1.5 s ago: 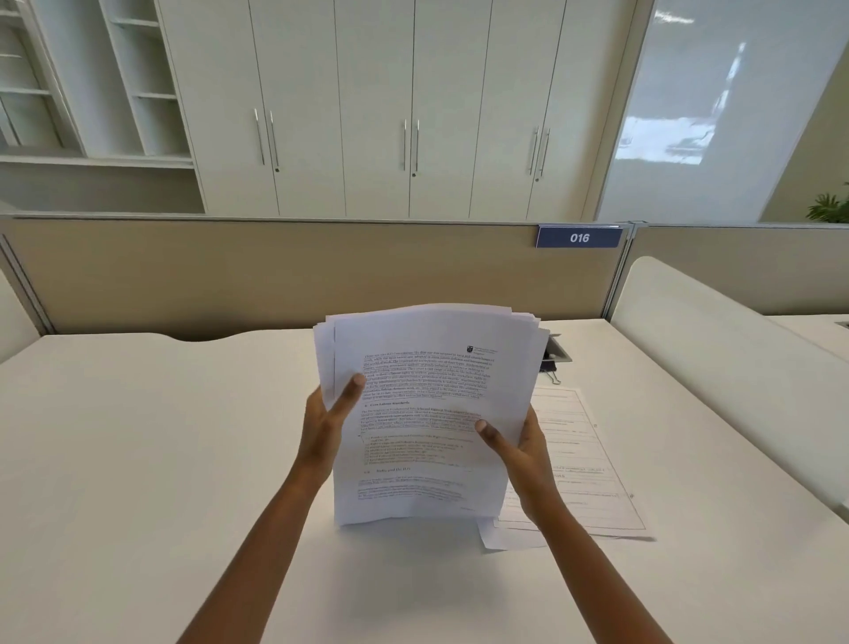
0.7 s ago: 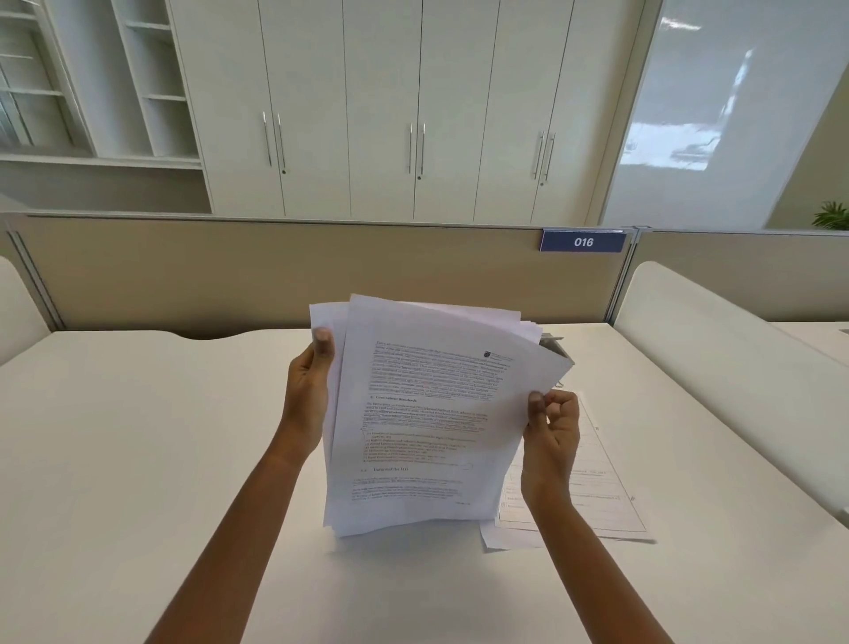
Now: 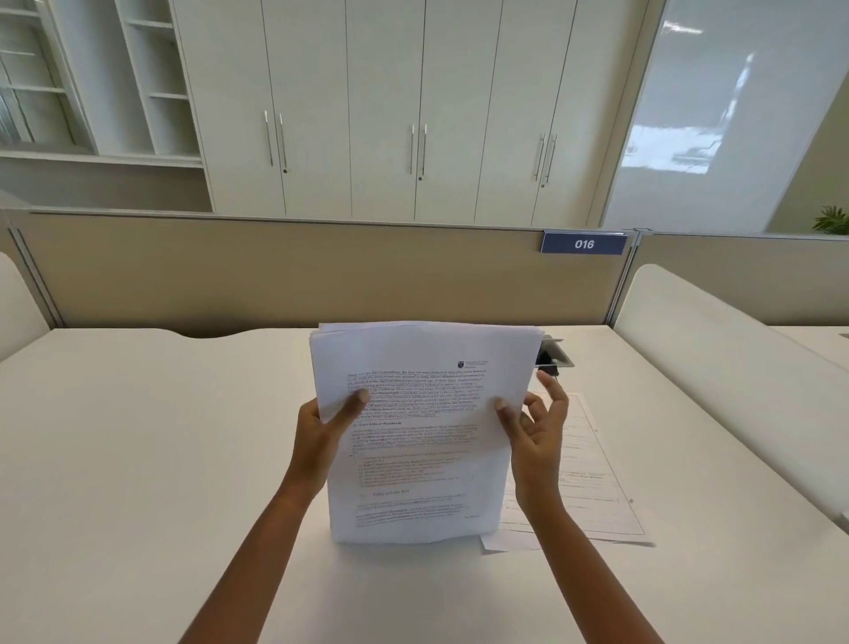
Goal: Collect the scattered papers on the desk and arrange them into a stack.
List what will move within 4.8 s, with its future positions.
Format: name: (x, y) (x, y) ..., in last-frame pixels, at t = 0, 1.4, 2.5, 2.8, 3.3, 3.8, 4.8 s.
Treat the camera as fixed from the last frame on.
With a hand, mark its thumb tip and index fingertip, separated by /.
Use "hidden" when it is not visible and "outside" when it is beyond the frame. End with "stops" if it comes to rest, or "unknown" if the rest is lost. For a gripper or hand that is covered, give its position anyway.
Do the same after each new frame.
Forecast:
stack of printed papers: (422, 433) (344, 446) (415, 519) (420, 519) (419, 492) (434, 400) (430, 423)
loose printed sheets with borders: (576, 474) (546, 461) (428, 469) (425, 472) (425, 452) hidden hidden
left hand: (372, 407)/(371, 385) (319, 459)/(313, 455) (356, 473)/(370, 490) (368, 504)/(368, 502) (371, 499)/(370, 490) (394, 392)/(388, 371) (350, 306)/(361, 302)
right hand: (493, 401)/(522, 377) (516, 510)/(511, 465) (485, 506)/(490, 485) (499, 495)/(505, 477) (483, 485)/(509, 465) (485, 403)/(490, 388) (486, 419)/(495, 399)

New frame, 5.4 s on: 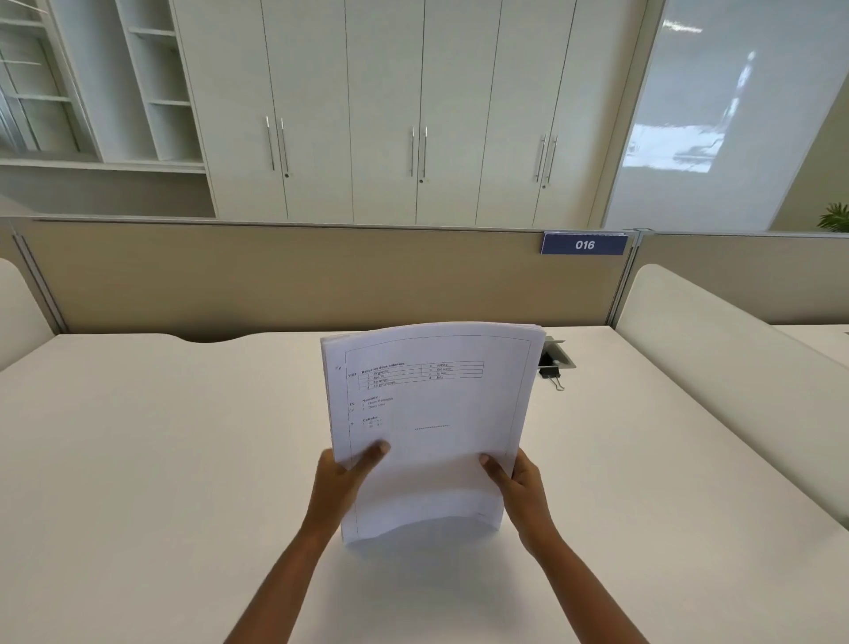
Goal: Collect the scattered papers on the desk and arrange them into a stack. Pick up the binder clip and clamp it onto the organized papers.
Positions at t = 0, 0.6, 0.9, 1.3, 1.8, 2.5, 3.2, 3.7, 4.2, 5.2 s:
stack of printed papers: (428, 430) (427, 425) (421, 458) (419, 483) (408, 479) stops
black binder clip: (549, 373) (549, 373) (549, 373) (549, 373) (549, 373) (549, 373) (547, 371) (522, 386) (469, 431) (413, 449)
left hand: (391, 451)/(380, 428) (394, 469)/(385, 476) (395, 490)/(387, 493) (397, 501)/(376, 507) (393, 493)/(368, 466) (509, 405)/(494, 382) (514, 408)/(501, 391) (518, 390)/(500, 376) (466, 422)/(478, 430) (403, 434)/(422, 431)
right hand: (482, 456)/(479, 445) (484, 475)/(480, 470) (480, 485)/(481, 483) (475, 496)/(485, 500) (534, 460)/(529, 467) (572, 391)/(564, 393) (561, 383)/(561, 377) (535, 397)/(528, 397) (483, 445)/(475, 441) (436, 441)/(430, 450)

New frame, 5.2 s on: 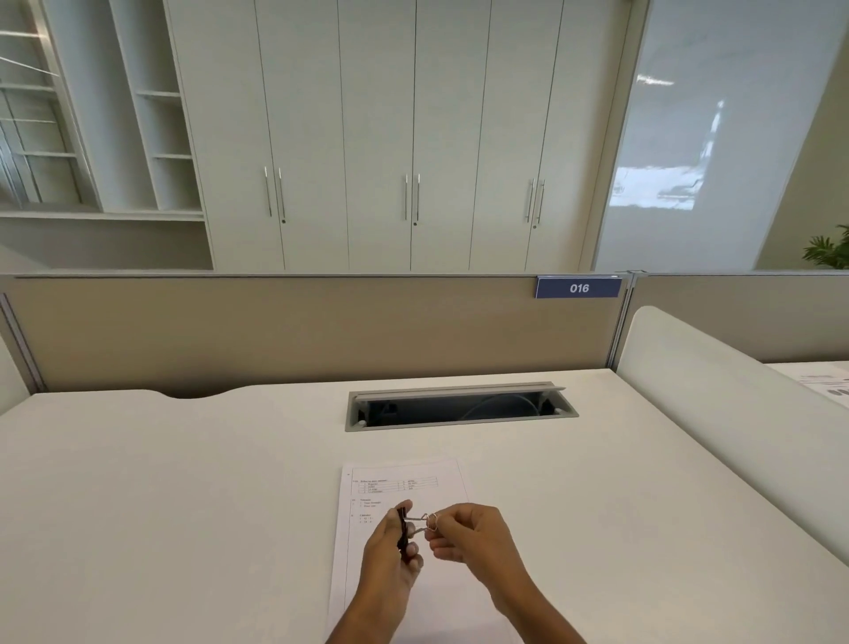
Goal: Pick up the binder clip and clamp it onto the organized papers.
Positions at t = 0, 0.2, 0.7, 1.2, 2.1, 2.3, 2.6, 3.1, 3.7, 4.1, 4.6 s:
black binder clip: (406, 531) (408, 519) (429, 529) (439, 528) (431, 533) (432, 539) (432, 537) (459, 544) (466, 559) (462, 573) (463, 571)
left hand: (395, 509)/(416, 506) (396, 501)/(418, 496) (421, 511)/(447, 513) (404, 515)/(432, 526) (414, 521)/(443, 531) (438, 540)/(439, 535) (436, 541)/(437, 533) (459, 551)/(459, 550) (398, 535)/(399, 521) (355, 539)/(339, 545) (355, 525)/(347, 531)
right hand: (431, 520)/(425, 532) (442, 510)/(437, 522) (446, 522)/(437, 538) (462, 515)/(456, 529) (457, 522)/(448, 534) (458, 524)/(448, 541) (463, 501)/(450, 517) (494, 480)/(465, 532) (491, 492)/(473, 544) (481, 509)/(477, 558) (480, 512)/(480, 556)

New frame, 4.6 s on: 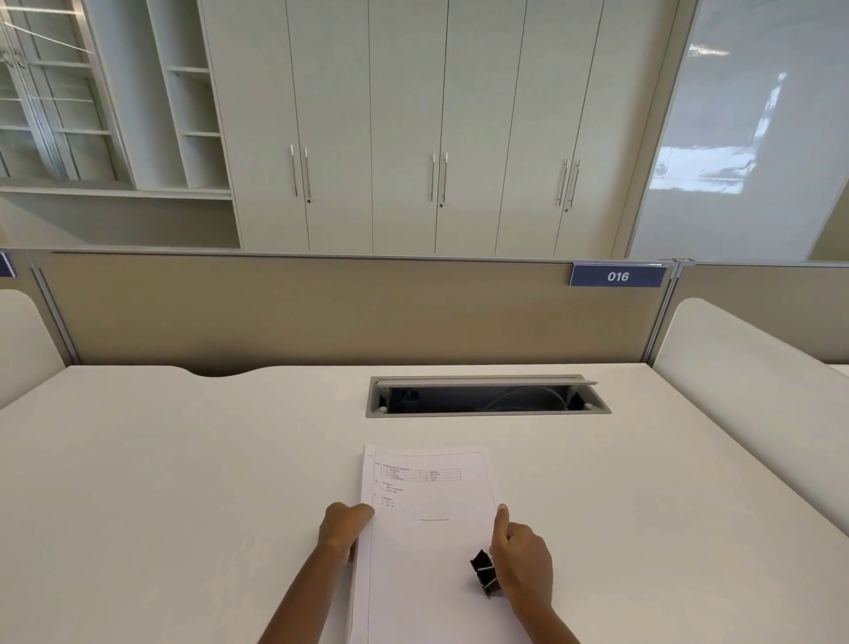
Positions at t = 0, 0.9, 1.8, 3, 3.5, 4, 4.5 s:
stack of printed papers: (431, 544) (433, 528) (473, 503) (464, 519) (456, 527) (428, 498) (404, 494)
black binder clip: (486, 571) (486, 571) (490, 393) (476, 366) (458, 363) (378, 340) (344, 366)
left hand: (374, 517)/(366, 521) (393, 489)/(391, 496) (419, 455)/(425, 445) (431, 454)/(429, 443) (435, 452)/(424, 441) (372, 436)/(383, 430) (353, 427)/(354, 424)
right hand: (505, 510)/(504, 556) (510, 514)/(503, 559) (526, 331)/(520, 371) (496, 273)/(497, 329) (442, 300)/(453, 322) (498, 452)/(508, 433) (496, 536)/(490, 515)

